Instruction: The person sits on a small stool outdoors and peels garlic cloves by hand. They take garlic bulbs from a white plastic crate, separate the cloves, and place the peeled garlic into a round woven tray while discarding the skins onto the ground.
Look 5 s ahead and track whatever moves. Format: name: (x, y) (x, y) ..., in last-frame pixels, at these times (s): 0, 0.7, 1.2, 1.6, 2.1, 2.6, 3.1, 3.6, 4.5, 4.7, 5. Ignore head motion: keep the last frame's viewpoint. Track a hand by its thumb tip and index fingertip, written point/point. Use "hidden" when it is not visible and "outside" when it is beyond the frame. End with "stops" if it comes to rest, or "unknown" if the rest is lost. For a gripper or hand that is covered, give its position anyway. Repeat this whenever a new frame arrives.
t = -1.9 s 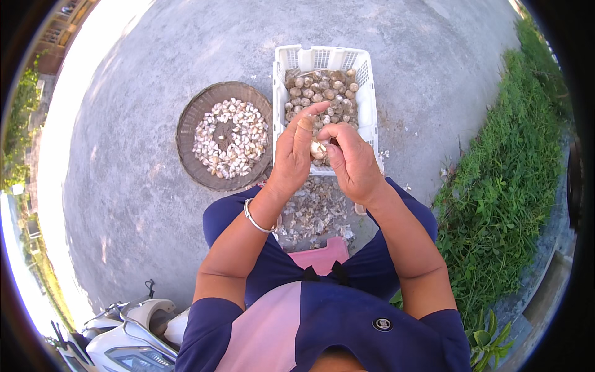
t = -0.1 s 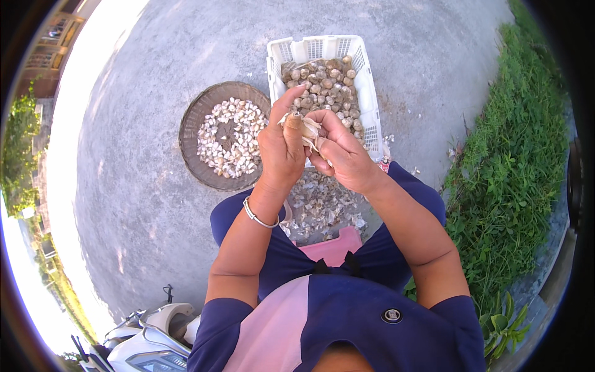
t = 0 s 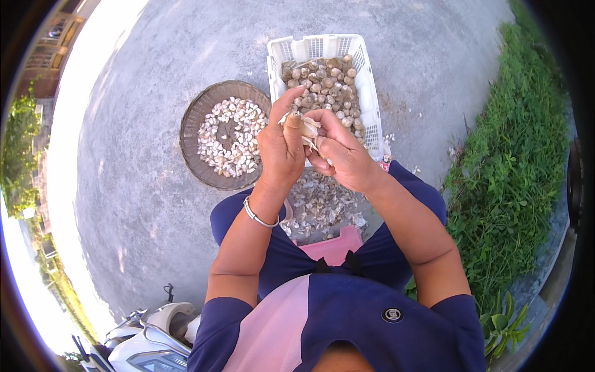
partly peeled garlic bulb: (306, 128) (305, 133) (303, 132) (297, 128) (293, 125) (295, 123) (298, 120) (294, 116) (310, 122) (312, 128) (315, 138)
handful of separated garlic cloves: hidden hidden hidden hidden hidden hidden hidden (321, 145) (336, 125) (333, 126) (328, 129)
left hand: (292, 111)/(298, 94) (286, 110)/(302, 97) (283, 106)/(305, 99) (272, 102)/(303, 99) (267, 103)/(295, 96) (275, 102)/(298, 96) (281, 104)/(300, 96) (274, 98)/(301, 92) (298, 101)/(316, 99) (300, 104)/(317, 101) (305, 106)/(320, 99)
right hand: (317, 141)/(302, 127) (314, 143)/(307, 130) (310, 144)/(304, 132) (308, 144)/(306, 124) (308, 151)/(305, 130) (305, 151)/(306, 128) (304, 148)/(309, 140) (304, 152)/(302, 146) (317, 124)/(320, 114) (316, 120)/(321, 115) (317, 120)/(318, 119)

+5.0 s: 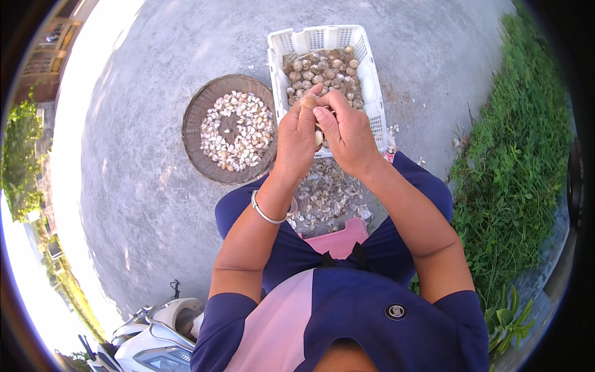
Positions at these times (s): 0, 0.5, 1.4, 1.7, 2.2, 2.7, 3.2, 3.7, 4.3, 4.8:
partly peeled garlic bulb: (318, 128) (314, 133) (278, 117) (258, 123) (286, 137) (322, 162) hidden hidden hidden hidden
handful of separated garlic cloves: (331, 118) (324, 122) (326, 133) hidden hidden hidden hidden hidden hidden hidden
left hand: (307, 95)/(322, 89) (302, 97)/(316, 93) (259, 89)/(297, 81) (237, 101)/(278, 88) (266, 109)/(290, 102) (315, 139)/(333, 141) (335, 173)/(346, 169) (337, 209)/(328, 198) (288, 151)/(280, 129) (277, 176)/(268, 144)
right hand: (319, 109)/(320, 108) (326, 108)/(317, 113) (324, 114)/(318, 120) (282, 112)/(262, 125) (291, 151)/(291, 131) (324, 180)/(329, 176) (361, 199)/(362, 194) (430, 181)/(432, 176) (368, 96)/(366, 94) (354, 123)/(353, 109)

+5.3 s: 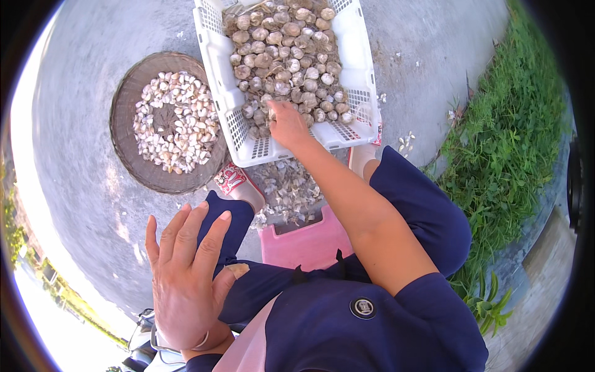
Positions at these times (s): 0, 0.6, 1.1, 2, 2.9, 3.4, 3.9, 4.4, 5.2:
whole garlic bulb: hidden hidden (319, 50) (265, 166) (314, 233) (315, 102) hidden hidden hidden
whole garlic bulb: hidden hidden hidden hidden hidden hidden hidden (237, 38) (230, 246)
left hand: (241, 268)/(223, 218) (243, 274)/(227, 223) (248, 273)/(226, 224) (246, 225)/(221, 152) (296, 244)/(295, 207) (331, 260)/(327, 239) (334, 263)/(330, 236) (325, 259)/(327, 226) (283, 242)/(300, 210)
right hand: (275, 122)/(273, 103) (310, 91)/(316, 84) (310, 58)/(317, 49) (277, 170)/(282, 145) (315, 239)/(316, 217) (312, 107)/(311, 97) (272, 53)/(267, 42) (242, 52)/(238, 40) (245, 266)/(214, 228)

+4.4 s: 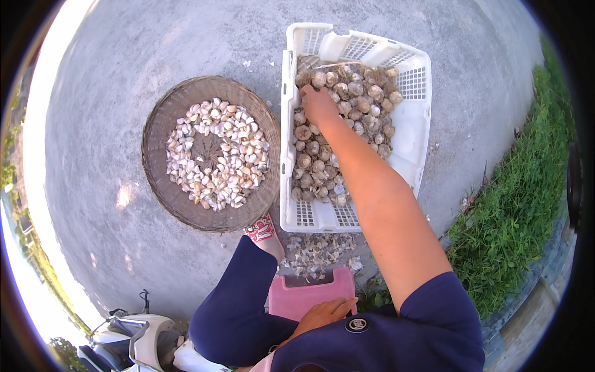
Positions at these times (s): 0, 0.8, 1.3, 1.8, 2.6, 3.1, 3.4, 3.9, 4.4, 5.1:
whole garlic bulb: (306, 91) (323, 330) (331, 302) (337, 282) (337, 282) (323, 314) (324, 317) (325, 316) (328, 304) (326, 304)
left hand: (349, 324)/(356, 298) (330, 313)/(346, 287) (313, 295)/(333, 296) (322, 274)/(337, 281) (316, 290)/(337, 277) (309, 310)/(345, 297) (309, 307)/(341, 289) (316, 301)/(337, 282) (321, 302)/(334, 285) (321, 299)/(332, 276)
right hand: (307, 108)/(305, 93) (320, 340)/(320, 320) (333, 304)/(329, 294) (340, 281)/(336, 275) (340, 276)/(338, 274) (344, 320)/(344, 308) (329, 331)/(330, 319) (331, 327)/(331, 325) (333, 304)/(335, 302) (335, 307)/(334, 300)

